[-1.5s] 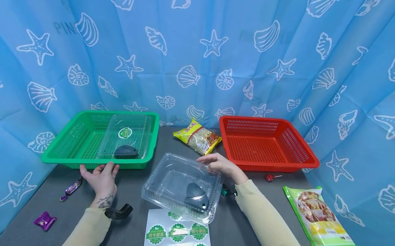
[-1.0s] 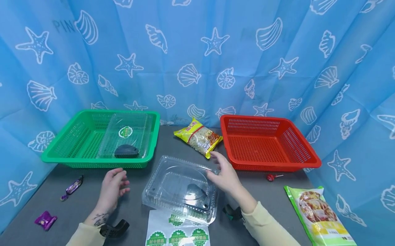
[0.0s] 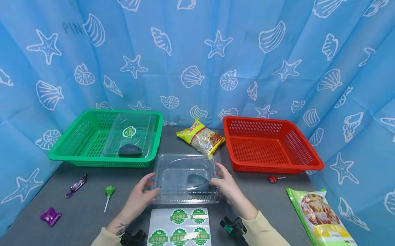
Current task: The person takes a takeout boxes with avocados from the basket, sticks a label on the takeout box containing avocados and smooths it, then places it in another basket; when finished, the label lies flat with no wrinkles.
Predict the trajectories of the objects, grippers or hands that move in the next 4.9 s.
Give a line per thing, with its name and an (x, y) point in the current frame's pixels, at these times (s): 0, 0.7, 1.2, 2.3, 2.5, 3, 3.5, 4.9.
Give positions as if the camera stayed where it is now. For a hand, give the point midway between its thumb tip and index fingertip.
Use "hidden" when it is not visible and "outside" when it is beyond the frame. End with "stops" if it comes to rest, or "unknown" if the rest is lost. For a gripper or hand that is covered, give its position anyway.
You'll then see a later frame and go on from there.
white sheet of green stickers: (180, 228) (180, 228) (180, 228) (179, 207) (182, 212) (189, 220) (186, 226) (183, 229)
round green label: (179, 217) (179, 217) (179, 217) (182, 192) (192, 195) (193, 204) (197, 210) (178, 193)
left hand: (162, 180) (166, 176) (146, 195) (172, 203) (182, 208) (182, 205) (184, 209) (187, 190)
right hand: (217, 172) (221, 167) (227, 200) (205, 204) (191, 207) (205, 203) (205, 211) (188, 190)

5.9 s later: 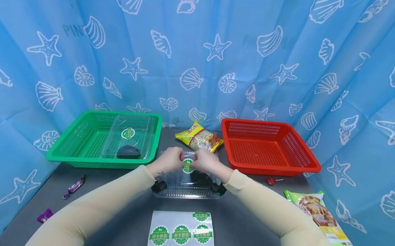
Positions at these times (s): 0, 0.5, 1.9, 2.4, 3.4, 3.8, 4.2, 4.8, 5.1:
clear plastic takeout box with avocado: (188, 175) (188, 175) (188, 174) (188, 192) (182, 206) (171, 197) (155, 178) (144, 168) (122, 147)
round green label: (188, 166) (187, 168) (188, 168) (191, 181) (185, 202) (172, 187) (155, 171) (143, 160) (120, 141)
left hand: (185, 163) (185, 167) (160, 178) (150, 175) (159, 207) (146, 197) (130, 185) (117, 171) (91, 152)
right hand: (197, 167) (196, 168) (219, 181) (226, 182) (219, 168) (260, 164) stops

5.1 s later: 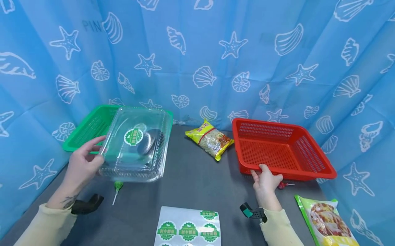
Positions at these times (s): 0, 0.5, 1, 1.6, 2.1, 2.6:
clear plastic takeout box with avocado: (135, 143) (99, 120) (94, 121) (96, 125) stops
round green label: (133, 137) (95, 112) (92, 113) (96, 118) stops
left hand: (106, 146) (71, 121) (67, 117) (74, 119) (79, 121) (85, 120)

